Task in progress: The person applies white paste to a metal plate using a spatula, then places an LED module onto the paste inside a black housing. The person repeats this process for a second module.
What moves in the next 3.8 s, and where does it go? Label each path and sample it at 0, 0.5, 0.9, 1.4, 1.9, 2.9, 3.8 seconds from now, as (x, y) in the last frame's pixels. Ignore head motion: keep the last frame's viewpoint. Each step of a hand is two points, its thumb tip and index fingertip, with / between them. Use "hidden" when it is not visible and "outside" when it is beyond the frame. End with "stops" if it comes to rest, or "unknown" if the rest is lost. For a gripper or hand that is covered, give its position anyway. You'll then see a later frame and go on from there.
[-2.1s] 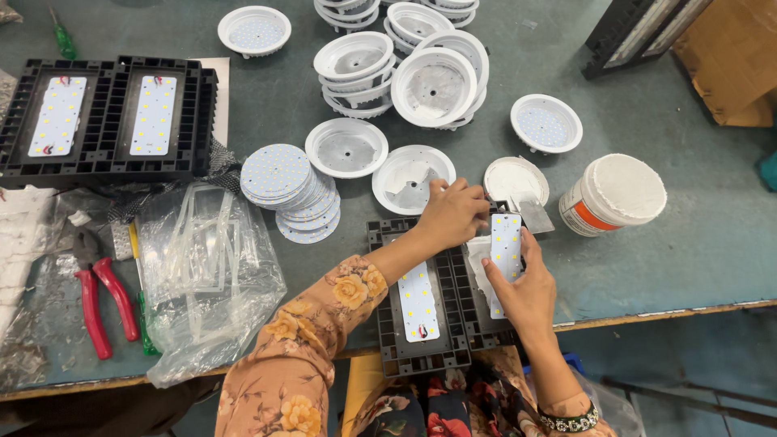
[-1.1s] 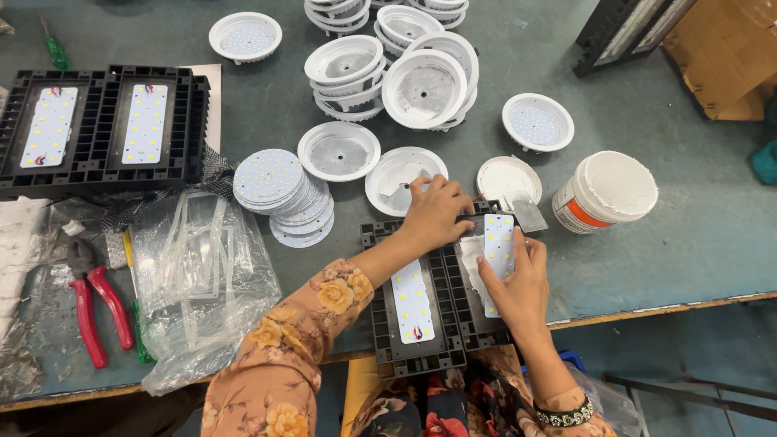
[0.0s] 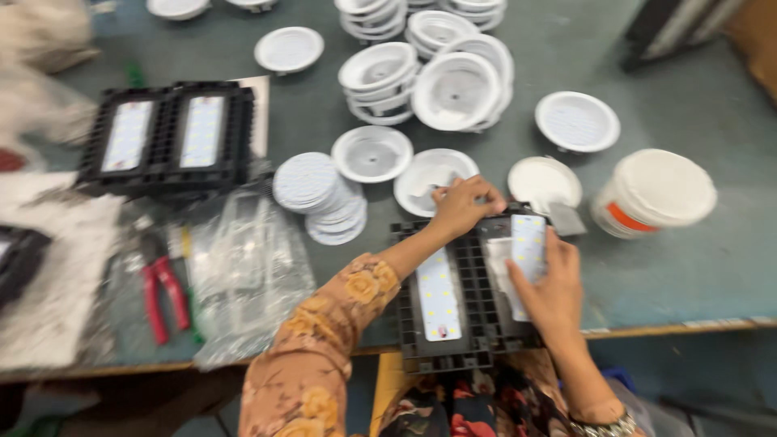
left hand: (503, 208)/(497, 207) (338, 173)/(336, 158) (264, 165)/(264, 163) (250, 141)/(239, 152) (274, 180)/(284, 162) (512, 235)/(512, 221) (512, 217)/(524, 220)

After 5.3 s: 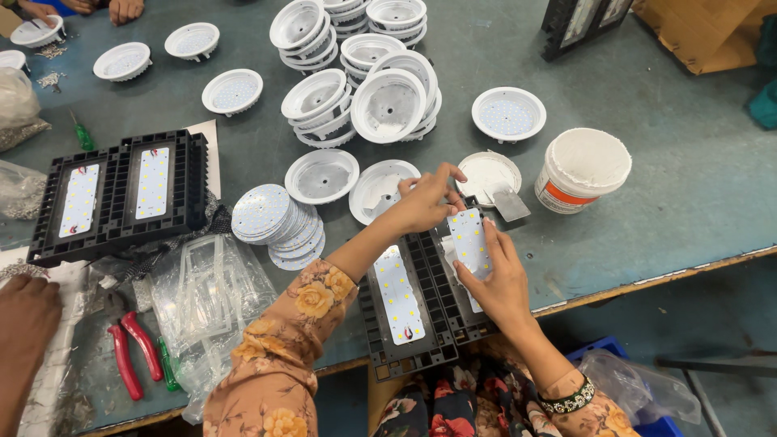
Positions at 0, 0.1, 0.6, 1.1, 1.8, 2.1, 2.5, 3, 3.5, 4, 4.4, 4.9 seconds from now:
left hand: (453, 215)/(462, 184) (454, 214)/(464, 184) (454, 198)/(467, 171) (456, 209)/(465, 166) (458, 213)/(471, 164) (460, 214)/(469, 164) (461, 178)/(442, 143) (434, 230)/(420, 192) (454, 228)/(457, 187) (441, 223)/(430, 174) (414, 215)/(392, 173) (407, 217)/(385, 178)
right hand: (458, 265)/(487, 218) (457, 264)/(486, 218) (459, 265)/(488, 218) (460, 265)/(487, 218) (461, 265)/(488, 219) (461, 265)/(489, 219) (460, 267)/(490, 222) (462, 268)/(485, 228) (460, 265)/(485, 228) (458, 265)/(479, 230) (456, 267)/(475, 230) (457, 266)/(474, 236)

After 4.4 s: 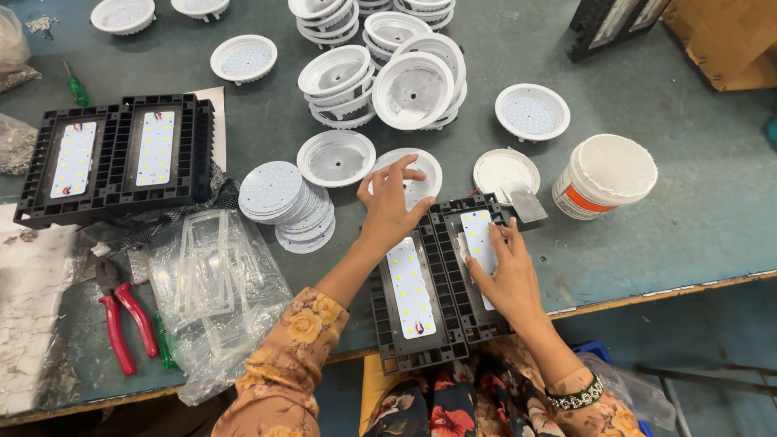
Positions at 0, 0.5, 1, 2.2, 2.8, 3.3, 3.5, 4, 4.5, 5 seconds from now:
black-and-white checked cloth: (222, 193) (222, 193) (222, 193) (222, 193) (222, 193) (222, 193) (222, 193) (222, 193) (214, 181) (207, 160)
left hand: (433, 204)/(415, 158) (426, 205)/(407, 162) (438, 211)/(425, 170) (464, 223)/(459, 206) (466, 214)/(455, 182) (431, 217)/(426, 177) (431, 218)/(421, 177) (371, 207)/(366, 187) (212, 191)/(204, 177) (199, 149)/(188, 152)

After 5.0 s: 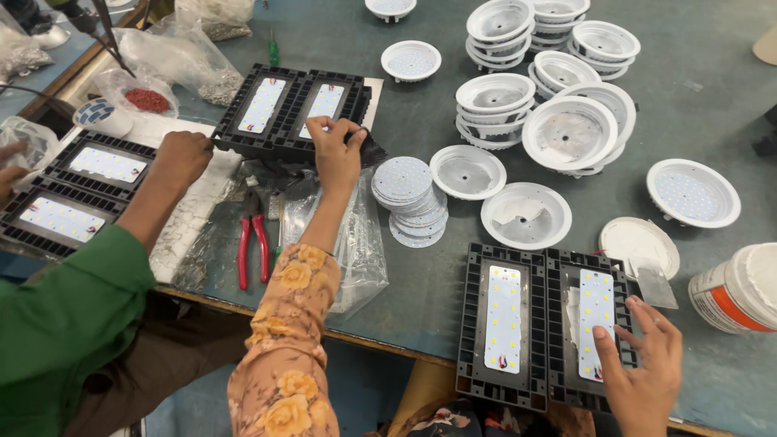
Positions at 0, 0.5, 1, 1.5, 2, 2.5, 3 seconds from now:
black-and-white checked cloth: (367, 147) (381, 115) (432, 228) (416, 312) (437, 357) (395, 350) (387, 319)
left hand: (366, 136)/(357, 135) (372, 84)/(360, 86) (413, 189)/(427, 176) (484, 325)/(488, 302) (434, 372)/(450, 338) (349, 310)/(383, 268) (388, 274)/(377, 253)
right hand: (598, 329)/(629, 302) (564, 322)/(583, 291) (400, 217)/(394, 194) (444, 260)/(412, 270) (427, 277)/(425, 293) outside/(399, 342) (595, 405)/(595, 368)

